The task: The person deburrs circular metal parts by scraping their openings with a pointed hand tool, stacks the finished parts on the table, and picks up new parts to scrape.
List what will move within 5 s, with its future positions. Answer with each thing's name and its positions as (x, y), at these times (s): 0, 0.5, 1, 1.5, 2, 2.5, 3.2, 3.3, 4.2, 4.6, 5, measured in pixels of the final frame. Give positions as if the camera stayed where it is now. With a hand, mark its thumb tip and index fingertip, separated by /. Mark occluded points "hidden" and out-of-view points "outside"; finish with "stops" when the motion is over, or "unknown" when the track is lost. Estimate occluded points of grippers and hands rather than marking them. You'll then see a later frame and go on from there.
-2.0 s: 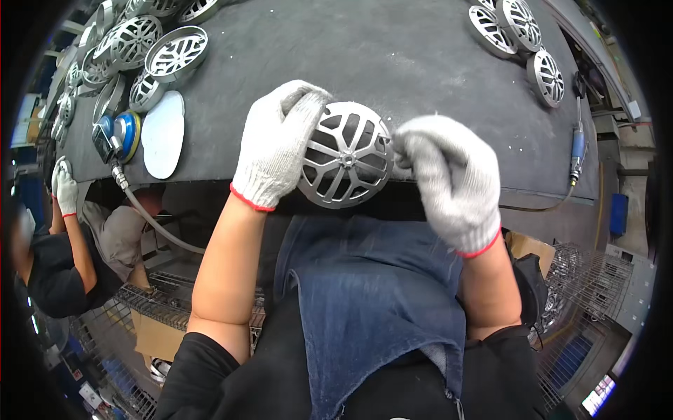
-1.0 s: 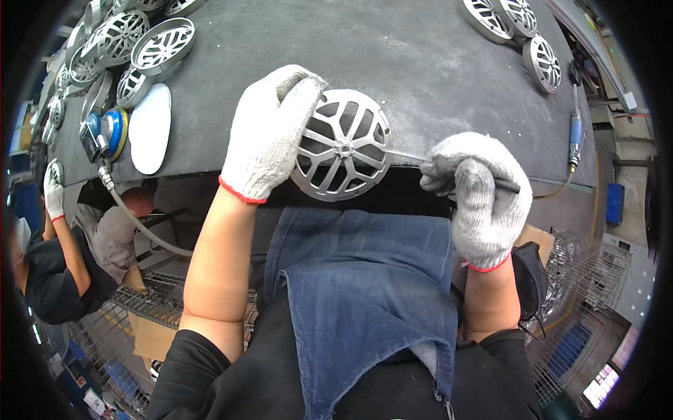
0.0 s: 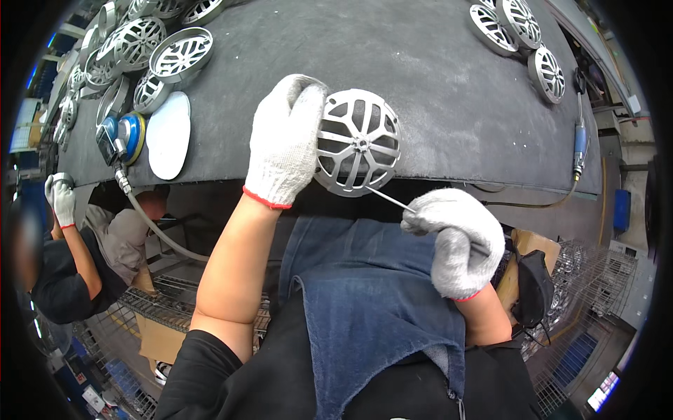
round slotted metal cover: (356, 143) (354, 144) (348, 143) (347, 136) (489, 12) outside outside outside hidden hidden hidden
round slotted metal cover: (181, 55) (181, 55) (181, 55) (181, 55) (181, 55) (181, 55) (184, 58) (252, 35) (393, 143) (403, 139) (408, 139)
thin pointed metal file: (408, 209) (369, 194) (392, 153) (522, 118) (562, 110) (560, 113) (559, 112) (563, 116) (465, 155) (437, 198) (420, 202)
left hand: (317, 91)/(323, 95) (313, 96)/(319, 96) (302, 99)/(317, 93) (299, 87)/(312, 85) outside outside (200, 73)/(195, 61) (250, 62)/(247, 61) (381, 196)/(367, 104) (372, 198)/(378, 104) (394, 194)/(390, 102)
right hand: (425, 230)/(416, 219) (365, 216)/(372, 208) (426, 148)/(400, 146) (556, 139)/(530, 103) (551, 116)/(553, 112) (551, 119)/(552, 116) (551, 122)/(551, 119) (560, 126)/(556, 120) (525, 213)/(489, 185) (437, 263)/(436, 219) (397, 258)/(419, 243)

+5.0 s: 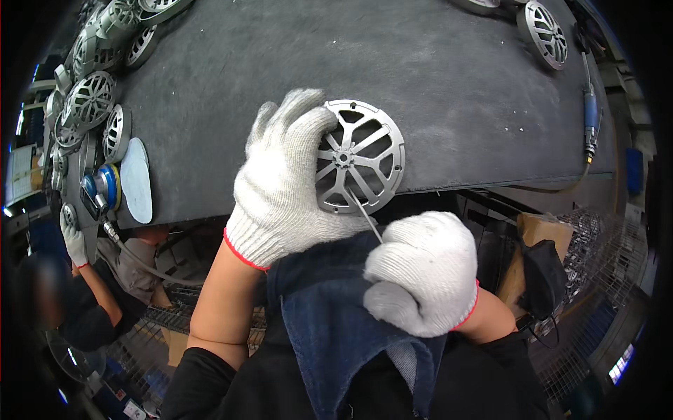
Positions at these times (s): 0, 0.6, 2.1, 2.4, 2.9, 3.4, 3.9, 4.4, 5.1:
round slotted metal cover: (349, 157) (345, 157) (345, 172) (347, 173) (350, 176) (350, 176) (350, 176) (349, 171) (350, 168)
thin pointed metal file: (374, 230) (360, 210) (372, 228) (379, 220) (375, 235) (379, 243) (371, 240) stops
left hand: (360, 207)/(330, 108) (366, 203)/(339, 113) (368, 213)/(324, 132) (372, 213)/(327, 138) (370, 223)/(338, 150) (370, 225)/(338, 146) (368, 222)/(334, 150) (378, 213)/(326, 142) (371, 202)/(322, 138)
right hand: (343, 301)/(376, 277) (363, 214)/(361, 189) (340, 301)/(374, 280) (385, 271)/(387, 234) (364, 325)/(371, 277) (365, 321)/(363, 272) (360, 306)/(356, 264) (351, 308)/(368, 280) (329, 290)/(338, 259)

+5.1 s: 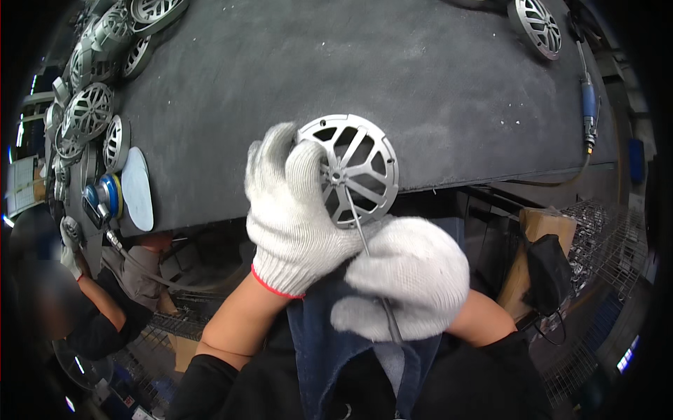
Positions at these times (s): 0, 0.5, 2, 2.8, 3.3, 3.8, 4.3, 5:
round slotted metal cover: (341, 172) (313, 161) (333, 168) (334, 174) (339, 182) (345, 175) (352, 167) (289, 155)
thin pointed metal file: (365, 246) (408, 243) (365, 211) hidden hidden hidden hidden (360, 256)
left hand: (367, 205)/(314, 144) (334, 211)/(294, 127) (336, 96)/(342, 90) (318, 122)/(331, 112) (319, 125)/(332, 117) (327, 136)/(334, 131) (324, 148)/(332, 140) (285, 105)/(274, 98)
right hand: (324, 294)/(331, 262) (438, 294)/(418, 274) (355, 273)/(375, 261) (335, 253)/(365, 237) (344, 241)/(364, 227) (334, 233)/(357, 212) (335, 236)/(353, 222) (364, 308)/(367, 293)

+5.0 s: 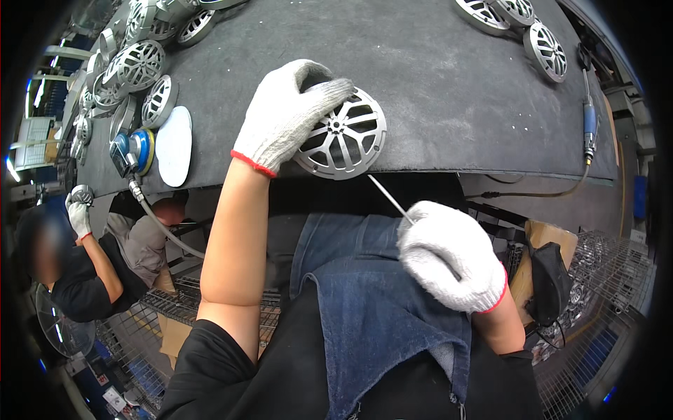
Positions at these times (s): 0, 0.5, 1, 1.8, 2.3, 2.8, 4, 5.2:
round slotted metal cover: (338, 131) (338, 142) (338, 148) (335, 142) (334, 152) (335, 139) (338, 143) (343, 144)
thin pointed metal file: (402, 212) (349, 165) (348, 175) (394, 209) (389, 220) (413, 210) (365, 180) (364, 174)
left hand: (345, 87)/(331, 83) (335, 93)/(325, 99) (335, 97)/(326, 100) (311, 95)/(311, 100) (312, 123)/(292, 112) (314, 90)/(314, 91) (323, 105)/(314, 95) (333, 95)/(331, 94)
right hand: (399, 264)/(405, 247) (335, 212)/(350, 197) (342, 218)/(349, 203) (380, 278)/(388, 267) (389, 269)/(397, 253) (437, 283)/(417, 257) (387, 226)/(380, 186) (380, 219)/(375, 179)

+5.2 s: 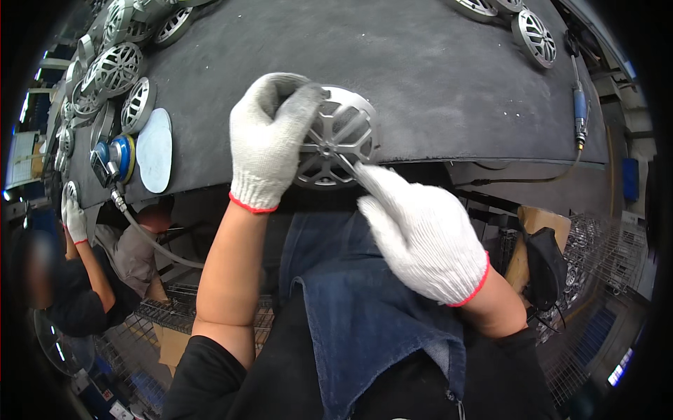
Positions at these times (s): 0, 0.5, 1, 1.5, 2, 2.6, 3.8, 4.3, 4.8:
round slotted metal cover: (328, 139) (362, 114) (372, 74) (365, 77) (378, 79) (393, 86) (365, 144) (326, 131) (365, 129)
thin pointed metal file: (352, 168) (404, 163) (417, 94) (425, 84) (432, 100) (431, 108) (380, 183) (405, 197) (412, 149)
left hand: (316, 87)/(313, 87) (382, 64)/(372, 58) (402, 65)/(382, 61) (368, 47)/(377, 54) (409, 63)/(390, 55) (408, 62)/(396, 59) (389, 85)/(358, 83) (330, 72)/(320, 75) (407, 68)/(376, 54)
right hand: (372, 214)/(363, 173) (428, 196)/(424, 170) (451, 143)/(439, 109) (464, 123)/(446, 92) (476, 133)/(456, 103) (469, 140)/(457, 118) (413, 232)/(403, 190) (438, 220)/(420, 195) (443, 180)/(431, 157)

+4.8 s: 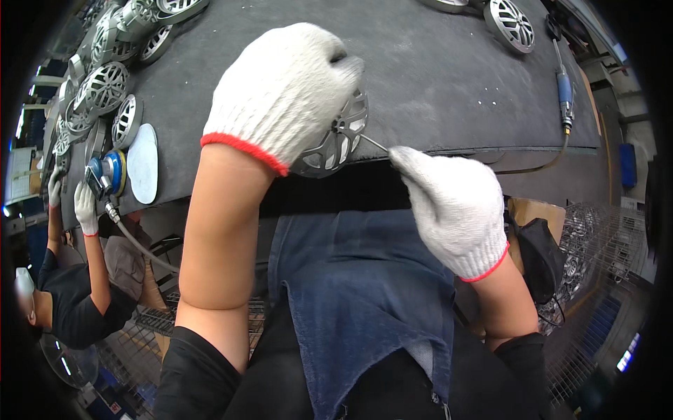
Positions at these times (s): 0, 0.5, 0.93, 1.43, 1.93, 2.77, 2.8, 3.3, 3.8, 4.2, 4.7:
round slotted metal cover: (330, 131) (334, 127) (341, 128) (347, 135) (290, 97) (300, 103) (302, 103) (353, 58) (354, 58) (305, 81) (310, 110)
thin pointed metal file: (381, 147) (373, 156) (375, 142) (370, 136) (333, 106) (343, 115) (343, 118) (360, 95) (380, 69) (320, 104) (320, 101)
left hand: (365, 66)/(337, 56) (370, 63)/(344, 64) (372, 62)/(349, 65) (359, 57)/(341, 61) (277, 69)/(274, 67) (325, 94)/(294, 84) (334, 95)/(294, 82) (357, 33)/(336, 51) (370, 29)/(339, 49) (263, 43)/(276, 66) (351, 52)/(320, 45)
right hand: (416, 176)/(400, 154) (409, 190)/(395, 168) (407, 178)/(397, 156) (400, 174)/(388, 152) (361, 140)/(349, 113) (369, 161)/(364, 136) (371, 156)/(365, 131) (401, 89)/(397, 68) (415, 118)/(403, 84) (364, 150)/(348, 121) (372, 157)/(344, 113)

